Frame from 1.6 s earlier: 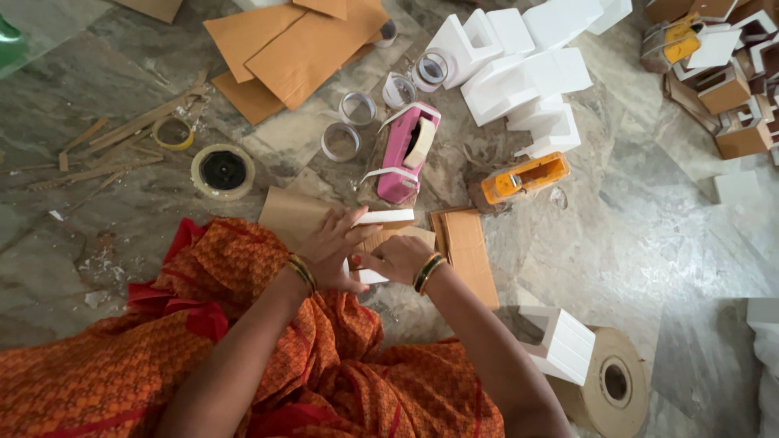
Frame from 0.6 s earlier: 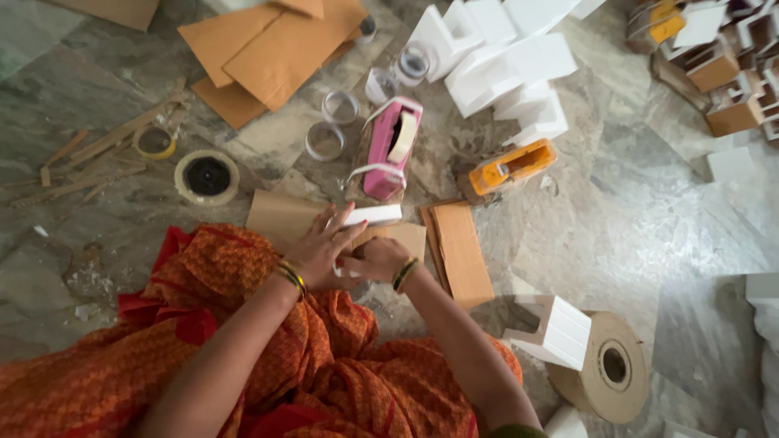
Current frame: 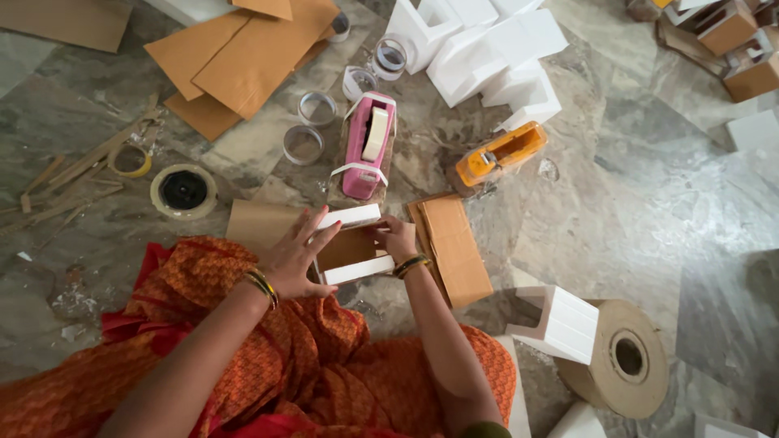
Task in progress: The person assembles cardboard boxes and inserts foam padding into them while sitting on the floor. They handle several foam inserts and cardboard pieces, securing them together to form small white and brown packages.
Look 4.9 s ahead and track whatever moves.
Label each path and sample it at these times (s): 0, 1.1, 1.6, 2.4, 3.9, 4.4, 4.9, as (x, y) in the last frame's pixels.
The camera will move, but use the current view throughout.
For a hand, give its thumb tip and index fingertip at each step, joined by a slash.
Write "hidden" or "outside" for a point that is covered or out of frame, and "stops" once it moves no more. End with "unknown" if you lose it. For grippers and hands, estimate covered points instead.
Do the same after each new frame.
white U-shaped foam insert: (353, 245) (355, 259) (351, 258) (349, 259) (355, 255) (349, 260) (344, 261)
brown folded cardboard strip: (351, 249) (353, 272) (351, 268) (347, 267) (356, 266) (351, 269) (346, 272)
left hand: (333, 292)/(339, 221) (324, 246)/(319, 219) (330, 239)/(320, 226) (335, 243)/(326, 229) (334, 231)/(331, 214) (323, 179)/(316, 189) (332, 235)/(331, 231)
right hand: (372, 229)/(372, 222) (376, 240)/(373, 224) (362, 244)/(368, 229) (359, 244)/(364, 213) (360, 235)/(354, 210) (351, 245)/(351, 224) (344, 243)/(345, 221)

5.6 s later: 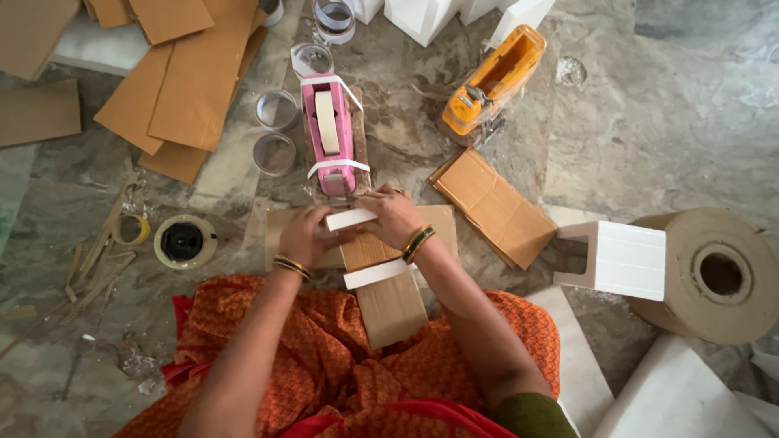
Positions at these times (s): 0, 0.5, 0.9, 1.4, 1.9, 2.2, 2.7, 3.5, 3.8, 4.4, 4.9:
white U-shaped foam insert: (365, 247) (369, 242) (364, 242) (348, 249) (364, 236) (367, 224) (367, 225) (370, 230) (378, 227) (362, 225) (344, 233)
brown folded cardboard strip: (370, 255) (373, 249) (368, 251) (357, 262) (366, 246) (367, 235) (367, 236) (370, 240) (377, 238) (369, 234) (346, 240)
left hand: (349, 230)/(330, 205) (343, 198)/(335, 204) (329, 218)/(322, 214) (344, 238)/(336, 187) (349, 211)/(346, 194) (351, 203)/(350, 192) (375, 214)/(349, 195) (368, 217)/(351, 194) (359, 214)/(354, 193) (356, 216)/(339, 189) (331, 225)/(305, 211)
right hand: (365, 228)/(356, 205) (360, 229)/(355, 207) (360, 225)/(354, 202) (343, 230)/(336, 212) (364, 145)/(362, 146) (396, 237)/(388, 179) (384, 211)/(382, 213) (371, 182)/(367, 181) (399, 182)/(391, 177) (403, 269)/(407, 278) (415, 237)/(393, 235)

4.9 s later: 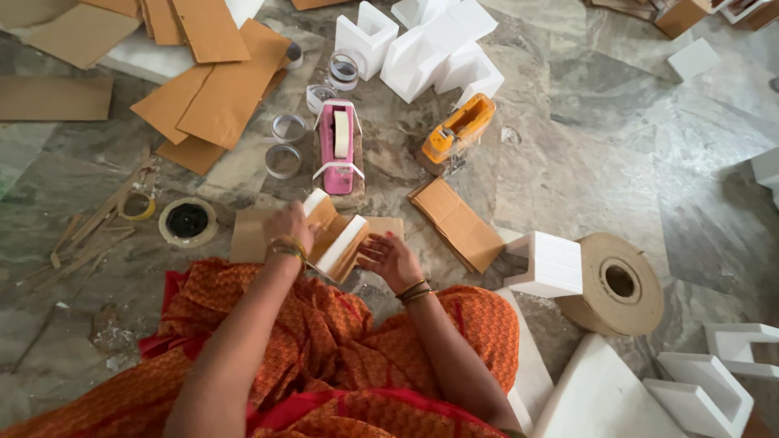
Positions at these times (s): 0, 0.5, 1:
white U-shaped foam insert: (329, 231) (346, 239) (331, 251)
brown folded cardboard strip: (330, 237) (346, 242) (332, 254)
left hand: (317, 226)/(296, 212) (345, 282)/(320, 273) (321, 221)/(318, 219)
right hand: (391, 235)/(371, 236) (357, 233)/(354, 203) (340, 238)/(336, 211)

